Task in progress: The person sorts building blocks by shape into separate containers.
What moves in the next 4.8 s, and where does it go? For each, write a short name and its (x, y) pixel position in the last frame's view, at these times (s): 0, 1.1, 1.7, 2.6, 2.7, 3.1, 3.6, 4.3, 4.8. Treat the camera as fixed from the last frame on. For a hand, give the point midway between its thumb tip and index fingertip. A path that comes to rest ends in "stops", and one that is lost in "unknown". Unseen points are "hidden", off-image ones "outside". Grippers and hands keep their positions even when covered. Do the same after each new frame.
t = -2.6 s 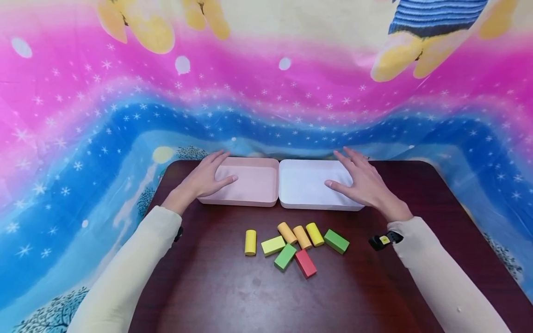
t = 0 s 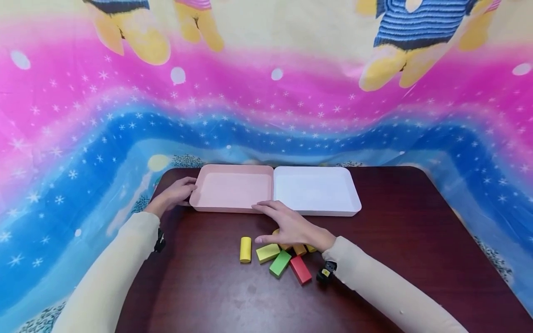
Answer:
yellow cylinder block: (246, 250) (246, 250) (246, 250) (246, 249) (245, 249) (245, 249) (245, 248) (253, 226) (258, 211)
right hand: (256, 225) (246, 242) (246, 250) (246, 252) (246, 251) (246, 252) (246, 250) (254, 228) (261, 212)

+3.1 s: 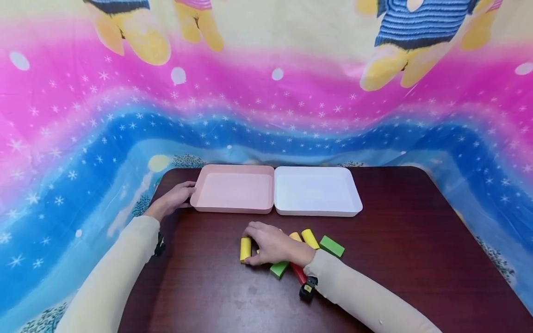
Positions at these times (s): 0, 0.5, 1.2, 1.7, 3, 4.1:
yellow cylinder block: (246, 250) (245, 249) (253, 227) (259, 212) (264, 198) (266, 197)
right hand: (246, 252) (246, 251) (254, 229) (261, 212) (266, 197) (268, 196)

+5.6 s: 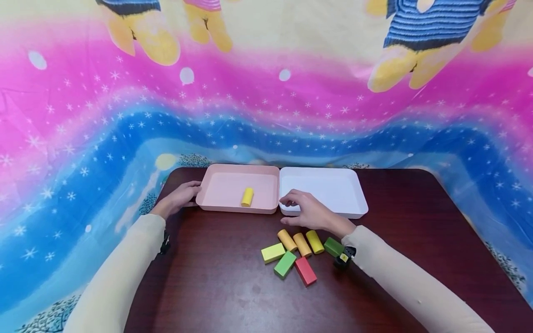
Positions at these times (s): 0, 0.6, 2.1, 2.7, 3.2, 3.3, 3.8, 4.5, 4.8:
right hand: (283, 213) (285, 226) (286, 241) stops

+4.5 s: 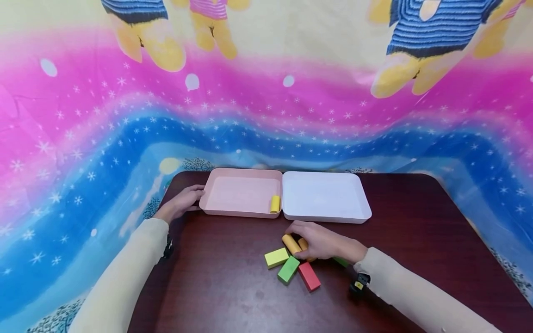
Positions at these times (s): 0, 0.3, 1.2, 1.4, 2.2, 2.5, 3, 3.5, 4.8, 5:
orange cylinder block: (291, 244) (292, 245) (290, 239) (289, 236) (285, 224) (284, 221) (281, 213) (278, 208) (273, 198) (272, 197)
right hand: (291, 247) (292, 247) (288, 240) (288, 237) (283, 225) (281, 221) (279, 214) (273, 209) (267, 197) (266, 196)

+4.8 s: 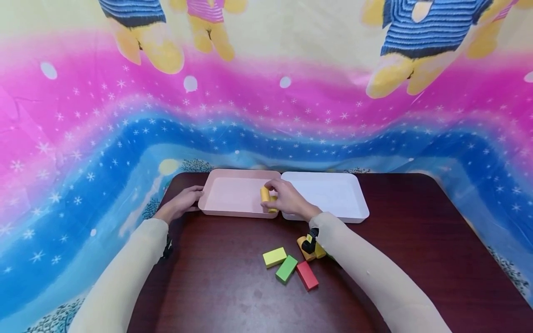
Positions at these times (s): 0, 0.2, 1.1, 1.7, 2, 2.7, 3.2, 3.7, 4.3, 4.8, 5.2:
right hand: (265, 197) (265, 196) (267, 194) (273, 197) (276, 204) (285, 216) (295, 225) (300, 236) (304, 244) (305, 250) (305, 251)

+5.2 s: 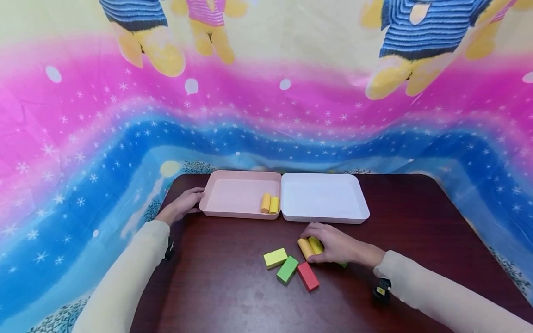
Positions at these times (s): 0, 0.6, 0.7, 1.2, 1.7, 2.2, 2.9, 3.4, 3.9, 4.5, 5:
orange cylinder block: (306, 249) (306, 249) (306, 249) (299, 242) (291, 228) (281, 212) (270, 205) (268, 203) (264, 201) (260, 201) (259, 201)
right hand: (306, 251) (305, 252) (305, 251) (298, 243) (289, 230) (282, 214) (270, 206) (268, 204) (263, 203) (259, 202) (258, 203)

